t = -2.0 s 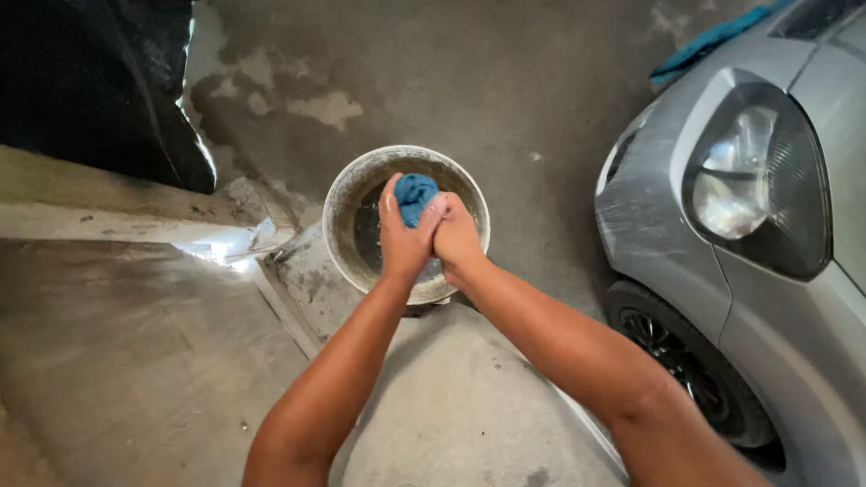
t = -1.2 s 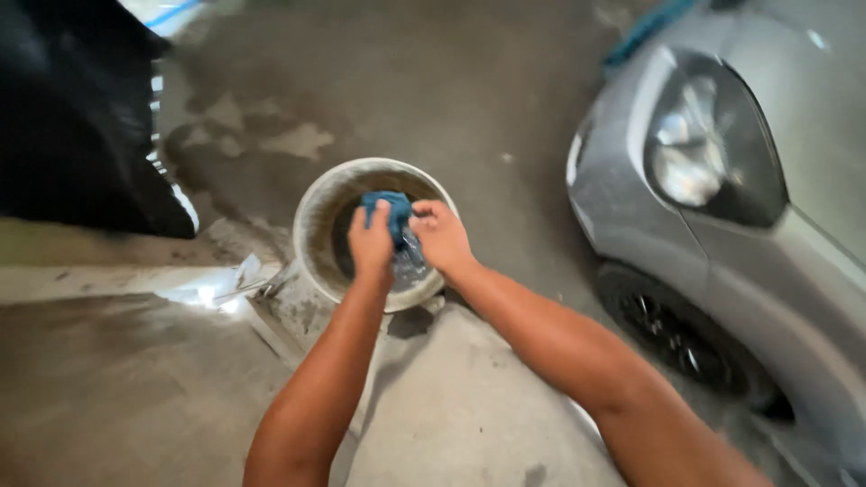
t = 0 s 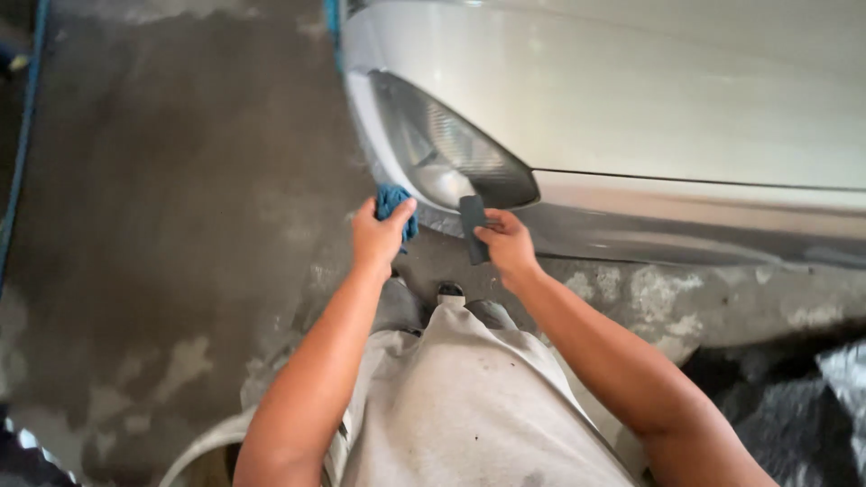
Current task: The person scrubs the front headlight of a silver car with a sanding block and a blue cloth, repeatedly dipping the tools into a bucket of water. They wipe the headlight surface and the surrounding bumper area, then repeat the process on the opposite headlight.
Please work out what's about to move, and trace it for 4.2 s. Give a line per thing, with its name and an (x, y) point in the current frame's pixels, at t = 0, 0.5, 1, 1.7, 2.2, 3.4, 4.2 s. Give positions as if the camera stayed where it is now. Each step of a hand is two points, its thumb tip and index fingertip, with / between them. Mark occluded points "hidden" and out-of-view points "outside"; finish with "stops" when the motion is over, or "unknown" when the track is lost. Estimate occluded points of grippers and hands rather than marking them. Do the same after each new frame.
blue cloth: (396, 212) (461, 121) (521, 189) (479, 152) (524, 105) (546, 122) (545, 122)
dark sanding block: (474, 229) (506, 205) (486, 272) (464, 283) (490, 205) (461, 157) (515, 176)
left hand: (412, 200)/(401, 207) (445, 179)/(467, 128) (490, 211)/(510, 210) (447, 151)/(476, 170) (487, 118)/(526, 118) (505, 144)/(548, 135) (509, 137)/(547, 135)
right hand: (477, 231)/(480, 215) (510, 206)/(524, 200) (487, 274)/(503, 276) (464, 286)/(478, 289) (478, 207)/(492, 212) (447, 135)/(468, 169) (501, 158)/(520, 188)

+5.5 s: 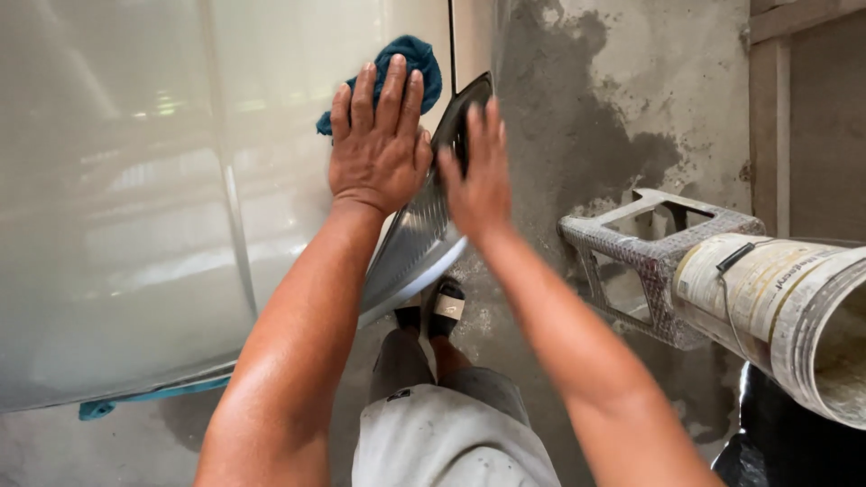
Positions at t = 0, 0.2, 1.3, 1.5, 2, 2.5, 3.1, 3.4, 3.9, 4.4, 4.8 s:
dark sanding block: (467, 129) (453, 165) (449, 206) (467, 110) (473, 114) (486, 153) (481, 205) (486, 183) (482, 204) (432, 240) (443, 181)
right hand: (438, 155)/(467, 106) (430, 189)/(461, 143) (420, 245)/(438, 196) (440, 147)/(473, 98) (460, 138)/(488, 97) (477, 161)/(492, 129) (491, 182)/(485, 169) (481, 179)/(493, 150) (486, 194)/(491, 171) (404, 270)/(433, 225) (412, 213)/(438, 170)

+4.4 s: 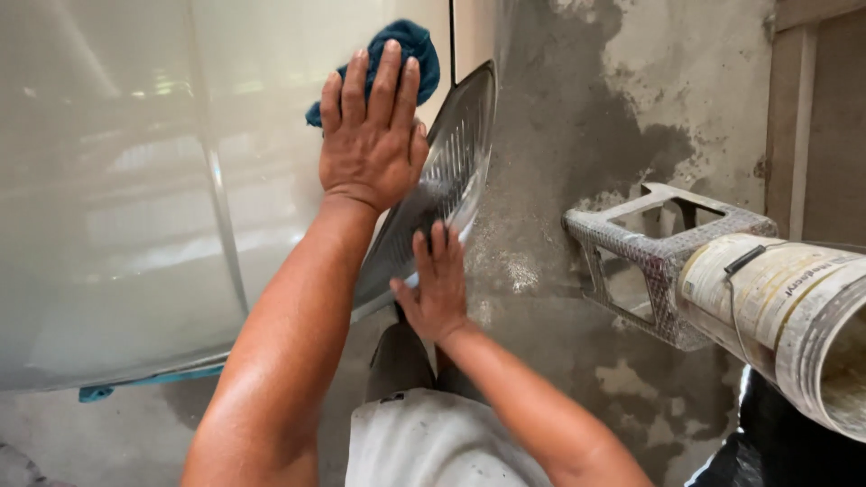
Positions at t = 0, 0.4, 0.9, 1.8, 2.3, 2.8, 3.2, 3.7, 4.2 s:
blue cloth: (386, 68) (391, 67) (369, 110) (333, 181) (334, 188) (335, 183) (335, 184) (449, 221) (475, 147)
dark sanding block: (429, 238) (441, 177) (443, 152) (368, 292) (415, 212) (452, 146) (422, 208) (476, 234) (529, 287)
right hand: (399, 268)/(430, 223) (408, 210)/(436, 165) (423, 178)/(453, 140) (342, 300)/(384, 270) (386, 226)/(423, 191) (419, 171)/(454, 136) (398, 219)/(429, 184) (476, 224)/(480, 205) (546, 283)/(543, 258)

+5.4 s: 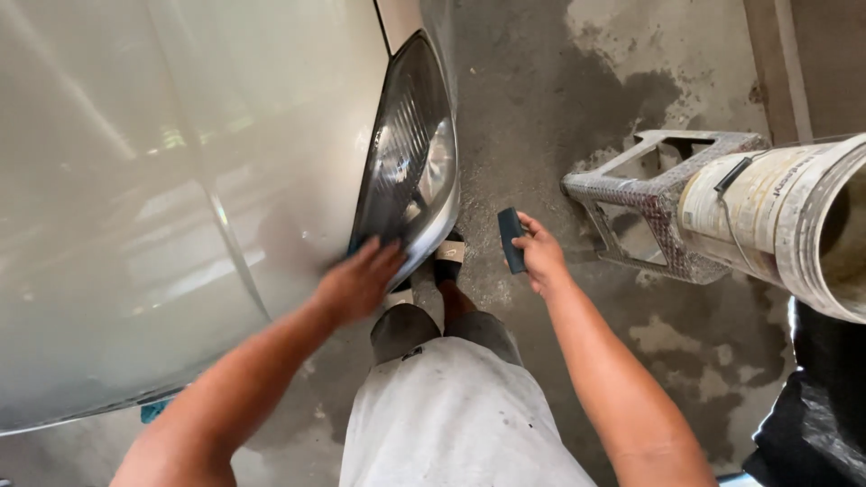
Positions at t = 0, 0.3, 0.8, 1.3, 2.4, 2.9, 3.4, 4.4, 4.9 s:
blue cloth: (365, 249) (401, 138) (317, 225) (255, 130) (261, 124) (262, 123) (260, 123) (265, 127) (266, 120)
dark sanding block: (513, 239) (498, 233) (460, 224) (365, 245) (373, 225) (374, 220) (371, 184) (416, 97) (436, 119)
left hand: (377, 293)/(387, 266) (421, 198)/(424, 151) (334, 270)/(327, 226) (312, 177)/(270, 121) (313, 170)/(276, 114) (312, 168)/(276, 114) (312, 170)/(276, 115) (315, 171)/(279, 117) (317, 174)/(281, 120)
right hand: (514, 241)/(513, 214) (499, 236)/(501, 206) (456, 226)/(467, 195) (329, 262)/(369, 229) (344, 246)/(379, 199) (340, 245)/(371, 198) (335, 206)/(372, 152) (410, 111)/(429, 80) (444, 114)/(443, 96)

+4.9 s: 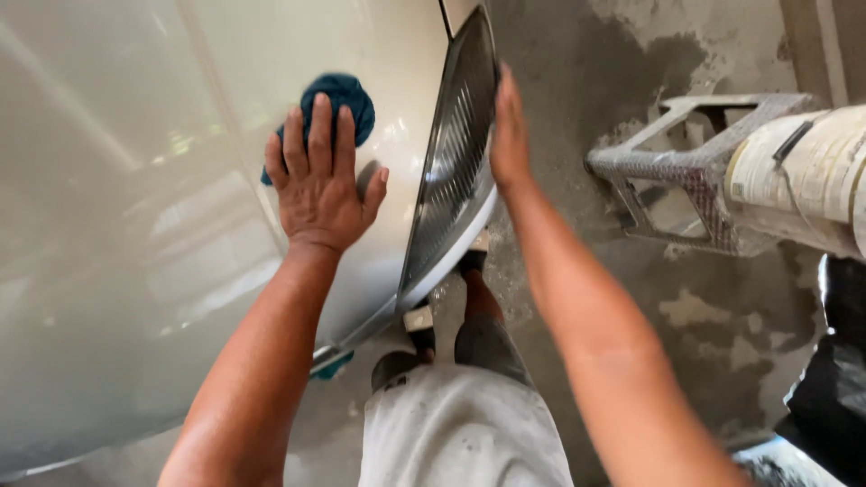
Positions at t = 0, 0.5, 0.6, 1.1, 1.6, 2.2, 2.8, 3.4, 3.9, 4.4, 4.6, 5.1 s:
blue cloth: (327, 116) (330, 125) (329, 121) (457, 83) (447, 251) (486, 177) (453, 214) (431, 255) (376, 69) (374, 64) (375, 55) (374, 56)
dark sanding block: (495, 101) (482, 140) (474, 200) (503, 248) (572, 283) (566, 290) (533, 323) (520, 311) (488, 173) (476, 89) (444, 215) (443, 184)
left hand: (383, 173)/(344, 115) (383, 170)/(347, 113) (382, 171)/(348, 114) (490, 141)/(484, 80) (450, 289)/(448, 269) (486, 223)/(495, 190) (461, 266)/(474, 221) (436, 298)/(441, 261) (423, 128)/(398, 64) (423, 125)/(395, 60) (424, 121)/(397, 53) (413, 117)/(397, 55)
right hand: (509, 96)/(498, 75) (459, 154)/(487, 110) (447, 211)/(480, 172) (506, 246)/(508, 218) (574, 282)/(571, 258) (568, 292)/(565, 266) (536, 324)/(531, 298) (523, 309)/(522, 283) (467, 192)/(493, 160) (430, 135)/(479, 82) (406, 240)/(446, 189) (415, 209)/(445, 152)

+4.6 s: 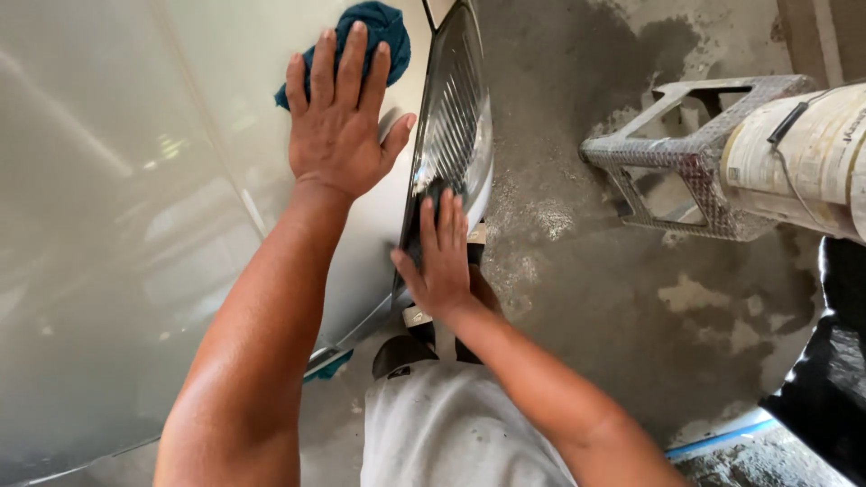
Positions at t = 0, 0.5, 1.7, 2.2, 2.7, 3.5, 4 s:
dark sanding block: (434, 211) (432, 179) (447, 180) (450, 177) (495, 136) (452, 123) (447, 109)
right hand: (397, 238)/(436, 184) (405, 206)/(434, 146) (417, 210)/(447, 155) (419, 204)/(450, 148) (506, 108)/(489, 96) (424, 145)/(455, 88) (408, 147)/(442, 80)

